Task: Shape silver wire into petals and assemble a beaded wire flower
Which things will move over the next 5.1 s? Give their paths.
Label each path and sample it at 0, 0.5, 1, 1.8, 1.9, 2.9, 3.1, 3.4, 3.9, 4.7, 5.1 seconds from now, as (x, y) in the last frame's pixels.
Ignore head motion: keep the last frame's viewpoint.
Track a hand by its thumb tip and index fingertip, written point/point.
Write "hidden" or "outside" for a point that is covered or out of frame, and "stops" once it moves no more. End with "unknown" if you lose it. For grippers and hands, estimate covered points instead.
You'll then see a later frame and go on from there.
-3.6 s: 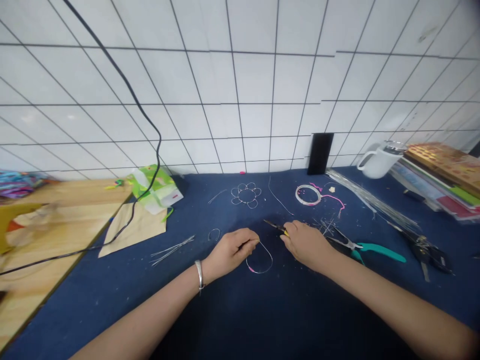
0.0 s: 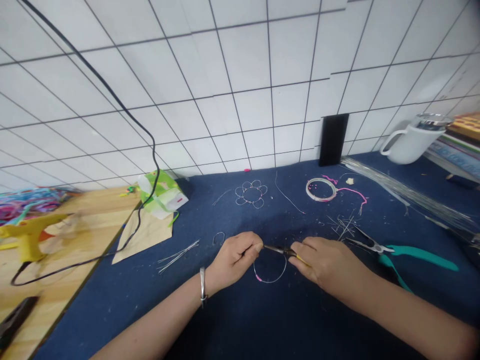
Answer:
yellow-handled needle-nose pliers: (287, 253) (287, 250) (285, 249) (288, 247) (289, 245) (286, 245) (286, 244) (287, 243) (286, 244) (286, 239) (287, 240)
left hand: (260, 246)/(260, 256) (256, 244)/(259, 254) (260, 241)/(259, 253) (260, 241)/(263, 250) (261, 241)/(264, 249) (271, 250)/(277, 252) (270, 250)/(276, 249) (270, 249)/(275, 250) (271, 251)/(278, 249) (270, 249)/(276, 241) (270, 251)/(276, 244)
right hand: (295, 259)/(293, 251) (294, 260)/(291, 245) (293, 260)/(292, 242) (295, 256)/(292, 242) (296, 257)/(293, 241) (283, 262)/(281, 255) (284, 262)/(281, 255) (284, 260)/(281, 252) stops

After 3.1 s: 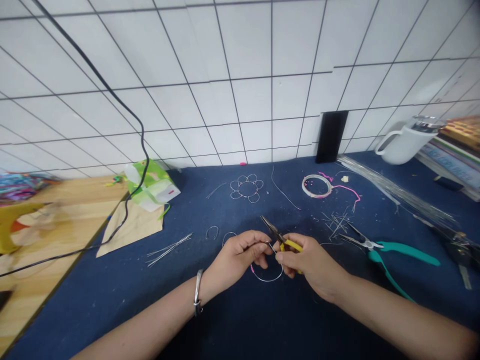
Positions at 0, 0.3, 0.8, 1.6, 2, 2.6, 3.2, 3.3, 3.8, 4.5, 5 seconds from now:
yellow-handled needle-nose pliers: (282, 239) (282, 238) (281, 239) (282, 234) (282, 235) (283, 234) (287, 233) (287, 233) (286, 238) (285, 244) (285, 255)
silver wire hoop with pink beads: (267, 262) (268, 261) (266, 261) (265, 256) (264, 257) (264, 255) (254, 255) (252, 253) (259, 257) (252, 266) (246, 283)
left hand: (266, 244)/(272, 243) (265, 244)/(270, 245) (266, 246)/(273, 243) (265, 244)/(272, 236) (265, 245)/(271, 239) (266, 242)/(272, 239) (256, 232)/(261, 241) (255, 230)/(260, 239) (259, 237)/(264, 247) (258, 247)/(261, 259) (258, 268)/(259, 282)
right hand: (279, 257)/(276, 250) (279, 255)/(276, 247) (277, 256)/(274, 248) (276, 250)/(274, 242) (276, 253)/(274, 245) (276, 250)/(274, 242) (297, 240)/(287, 227) (297, 240)/(288, 227) (295, 242)/(287, 231) (292, 246)/(284, 234) (293, 254)/(282, 244)

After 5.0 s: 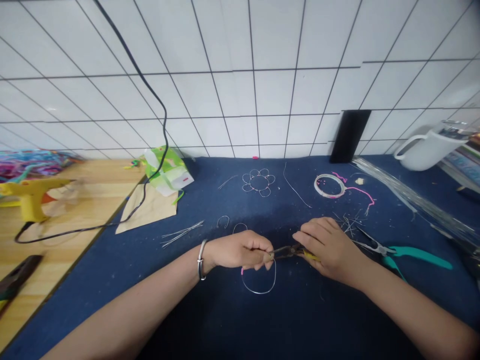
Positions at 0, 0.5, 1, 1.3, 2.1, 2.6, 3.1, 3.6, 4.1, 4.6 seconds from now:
yellow-handled needle-nose pliers: (297, 251) (298, 254) (297, 255) (298, 256) (298, 262) (297, 247) (297, 239) stops
silver wire hoop with pink beads: (259, 273) (260, 278) (262, 280) (265, 285) (260, 295) (266, 274) (276, 251) (278, 244) stops
left hand: (271, 260)/(271, 273) (271, 264)/(271, 278) (272, 264)/(272, 276) (273, 267)/(272, 278) (271, 277)/(269, 288) (275, 256)/(275, 267) (273, 233)/(277, 243) stops
right hand: (304, 251)/(295, 240) (301, 254)/(296, 242) (300, 254)/(296, 241) (299, 256)/(297, 243) (300, 261)/(297, 249) (297, 254)/(297, 237) (293, 252)/(297, 231) (289, 249)/(297, 228) (289, 248)/(293, 228) (289, 248)/(290, 232)

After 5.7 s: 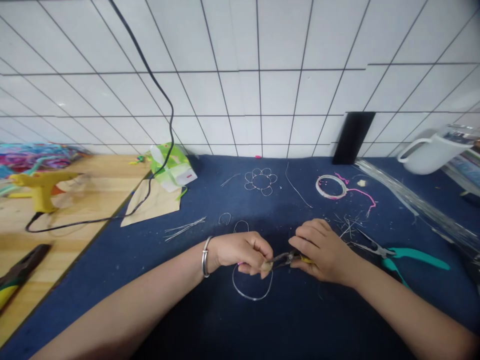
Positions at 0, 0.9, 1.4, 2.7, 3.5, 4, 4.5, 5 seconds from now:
yellow-handled needle-nose pliers: (293, 258) (296, 257) (297, 253) (298, 253) (298, 245) (299, 245) (300, 243) (300, 240)
silver wire hoop with pink beads: (252, 279) (252, 273) (253, 268) (251, 267) (256, 259) (262, 260) (266, 260) (275, 257)
left hand: (269, 271)/(264, 279) (268, 273)/(266, 279) (270, 264)/(270, 270) (271, 260)/(270, 266) (272, 250)/(272, 254) (275, 248)/(275, 255) (276, 246)/(277, 256) (278, 240)/(280, 251)
right hand: (294, 263)/(291, 245) (296, 263)/(296, 247) (297, 261)/(297, 241) (296, 262)/(296, 242) (295, 254)/(297, 234) (296, 253)/(297, 236) (297, 250)/(298, 236) (296, 248)/(298, 237)

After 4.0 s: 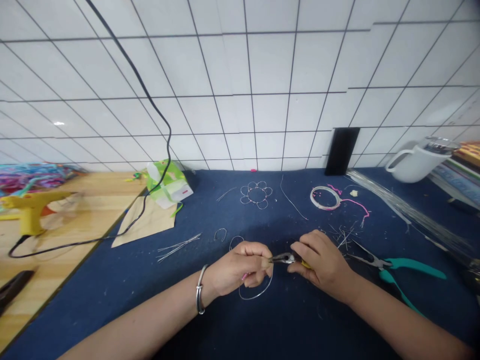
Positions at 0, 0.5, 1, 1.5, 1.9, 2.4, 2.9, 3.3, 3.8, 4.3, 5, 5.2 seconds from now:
yellow-handled needle-nose pliers: (294, 260) (295, 257) (294, 254) (296, 249) (296, 249) (295, 251) (293, 252) (293, 254) (294, 256) (294, 255) (293, 258) (292, 260)
silver wire hoop with pink beads: (256, 278) (260, 278) (270, 275) (278, 267) (274, 265) (261, 255) (259, 259) (260, 260) (260, 261) (261, 261) (254, 255) (252, 260)
left hand: (270, 264)/(269, 272) (271, 263)/(272, 273) (272, 256)/(274, 268) (271, 248)/(275, 256) (270, 247)/(269, 252) (270, 248)/(269, 255) (269, 247)/(265, 255) (268, 247)/(263, 256) (267, 248)/(264, 255) (267, 248)/(264, 258) (270, 251)/(262, 259) (269, 258)/(262, 263)
right hand: (291, 269)/(292, 250) (293, 265)/(293, 250) (291, 263)/(293, 251) (293, 258)/(293, 247) (294, 258)/(294, 245) (292, 261)/(291, 249) (290, 262)/(289, 252) (291, 262)/(290, 255) (291, 264)/(288, 256) (292, 262)/(289, 255) (292, 263)/(291, 259) (291, 267)/(292, 262)

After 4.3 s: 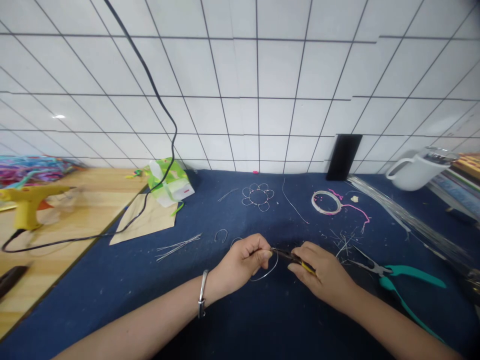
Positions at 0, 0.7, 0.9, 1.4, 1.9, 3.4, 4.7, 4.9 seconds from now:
yellow-handled needle-nose pliers: (296, 259) (295, 262) (294, 264) (293, 275) (297, 251) (294, 262) stops
silver wire hoop with pink beads: (264, 264) (258, 258) (255, 263) (254, 278) (264, 263) (260, 267) (261, 260) (261, 259)
left hand: (270, 251)/(267, 261) (273, 254)/(265, 262) (272, 262)/(265, 266) (269, 283)/(263, 287) (263, 249)/(267, 254) (258, 252)/(269, 260) (266, 251)/(268, 254) (265, 248)/(265, 254)
right hand: (294, 266)/(291, 258) (294, 267)/(293, 263) (294, 271)/(294, 266) (298, 274)/(294, 265) (296, 259)/(296, 250) (295, 271)/(293, 260) (298, 271)/(297, 266) (296, 273)/(297, 267)

